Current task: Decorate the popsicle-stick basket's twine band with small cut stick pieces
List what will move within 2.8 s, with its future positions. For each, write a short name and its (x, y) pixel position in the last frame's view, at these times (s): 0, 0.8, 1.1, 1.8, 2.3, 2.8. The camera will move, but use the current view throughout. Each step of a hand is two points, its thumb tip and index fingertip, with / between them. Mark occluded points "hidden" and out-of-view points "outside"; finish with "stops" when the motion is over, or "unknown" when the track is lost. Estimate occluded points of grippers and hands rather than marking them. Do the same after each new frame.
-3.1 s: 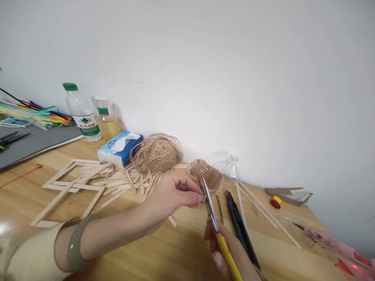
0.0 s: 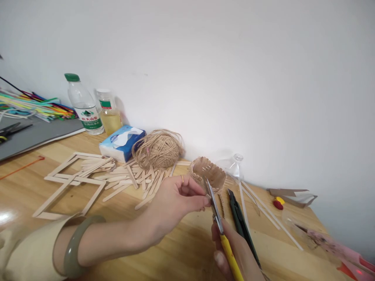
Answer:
scissors with yellow and red handles: (220, 229) (234, 223) (236, 228) (236, 235) (242, 233) (261, 240)
shortened popsicle stick: (176, 220) (176, 220) (176, 220) (176, 220) (199, 199) (224, 248)
small cut stick piece: (210, 200) (212, 198) (206, 211) (191, 240) (191, 240) hidden
left hand: (213, 201)/(206, 197) (212, 201)/(211, 198) (192, 224)/(195, 223) unknown
right hand: (207, 243)/(205, 239) (228, 240)/(224, 247) (233, 247)/(227, 255) (238, 253)/(229, 262) (234, 247)/(226, 252) (229, 240)/(233, 255)

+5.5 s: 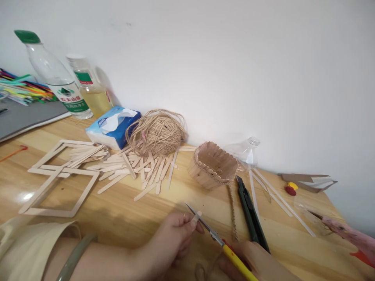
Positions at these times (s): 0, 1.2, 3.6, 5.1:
scissors with yellow and red handles: (221, 244) (219, 240) (235, 250) outside
small cut stick piece: (196, 237) (196, 237) (196, 237) (221, 217)
left hand: (200, 215)/(198, 229) (191, 220)/(195, 229) (190, 187)/(194, 190) (216, 214)/(212, 210)
right hand: (218, 263)/(238, 272) (212, 247)/(230, 274) (239, 261)/(238, 247) (221, 215)/(225, 211)

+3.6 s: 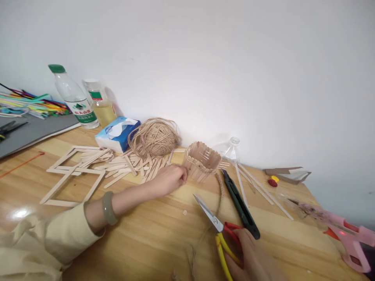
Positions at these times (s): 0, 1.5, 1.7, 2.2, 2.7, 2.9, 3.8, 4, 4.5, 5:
scissors with yellow and red handles: (221, 229) (260, 224) stops
popsicle-stick basket with twine band: (202, 162) (202, 162) (202, 162) (202, 162) (202, 162) (202, 161) (195, 182) (195, 184) (196, 187) (195, 188)
small cut stick piece: (185, 212) (202, 193) (203, 194) (203, 195) (202, 190) (204, 185) (210, 182) (205, 181) stops
left hand: (183, 181)/(187, 183) (200, 192)/(198, 191) (201, 192)/(199, 192) (201, 192)/(200, 189) (195, 180)/(195, 181) (189, 167)/(192, 172) (201, 175)/(203, 178) (201, 175)/(202, 179) (201, 178)/(199, 181) (198, 179)/(199, 182)
right hand: (226, 240)/(227, 231) (204, 193)/(208, 192) (205, 194)/(209, 194) (204, 195)/(209, 193) (205, 190)/(208, 188) (207, 184)/(209, 182) (214, 182)/(214, 183) (209, 180)/(208, 182) (210, 178)/(208, 177) (210, 179)/(206, 183)

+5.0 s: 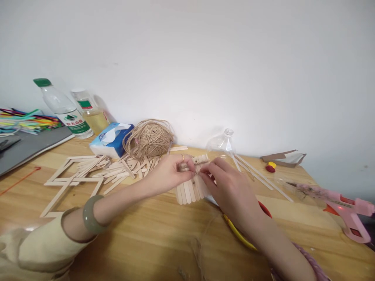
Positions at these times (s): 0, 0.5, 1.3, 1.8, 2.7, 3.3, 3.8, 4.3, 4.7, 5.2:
small cut stick piece: (197, 173) (196, 177) (199, 175) (197, 176) (197, 177) (194, 181) (194, 177) stops
left hand: (193, 173)/(195, 175) (192, 175)/(195, 177) (193, 175)/(198, 174) (192, 174)/(197, 174) (195, 180)/(203, 177) (194, 184)/(203, 179) (195, 184)/(201, 178) (193, 183)/(199, 179) stops
right hand: (205, 171)/(202, 176) (203, 178)/(198, 178) (204, 177)/(199, 176) (202, 178)/(199, 176) (201, 178)/(196, 178) (197, 179)/(199, 181) (202, 178)/(195, 178) (201, 179)/(195, 180) (200, 185)/(195, 177) (200, 182)/(194, 177)

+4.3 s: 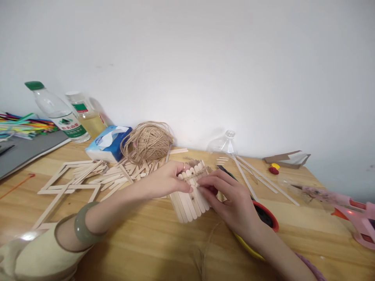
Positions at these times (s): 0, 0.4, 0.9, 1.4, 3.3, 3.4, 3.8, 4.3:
popsicle-stick basket with twine band: (190, 193) (189, 193) (188, 192) (195, 168) (191, 164) stops
small cut stick piece: (195, 185) (195, 184) (194, 183) hidden (197, 206) stops
pile of loose popsicle sticks: (128, 174) (128, 174) (128, 174) (128, 174) (128, 174) (122, 172) (121, 173) (118, 169)
left hand: (194, 191)/(201, 186) (193, 190)/(202, 186) (193, 188)/(202, 185) (190, 175)/(192, 179) (136, 176)/(140, 178) (146, 188)/(151, 187) (145, 184)/(155, 179) (131, 177)/(140, 176)
right hand: (203, 186)/(197, 187) (202, 192)/(196, 184) (202, 190)/(196, 184) (203, 177)/(199, 179) (222, 202)/(226, 218) (219, 202)/(226, 218) (215, 205)/(222, 223) (218, 207)/(228, 225)

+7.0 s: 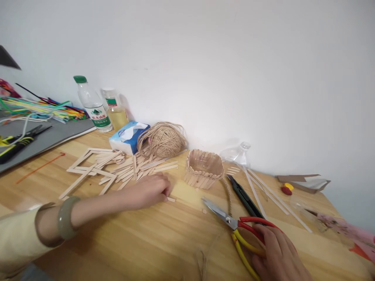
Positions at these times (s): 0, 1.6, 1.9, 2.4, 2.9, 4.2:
scissors with yellow and red handles: (236, 226) (236, 210) (235, 210) (236, 211) (241, 212) hidden
shortened popsicle stick: (169, 199) (211, 177) (210, 179) (209, 180) (209, 177) (212, 173)
left hand: (164, 195)/(165, 198) (219, 172)/(213, 179) (217, 173)/(212, 180) (217, 175)/(211, 184) (217, 173)/(212, 181) (218, 172)/(224, 182)
right hand: (259, 250)/(250, 227) (227, 225)/(215, 213) (227, 225)/(216, 219) (221, 220)/(219, 223) (232, 225)/(231, 228) unknown

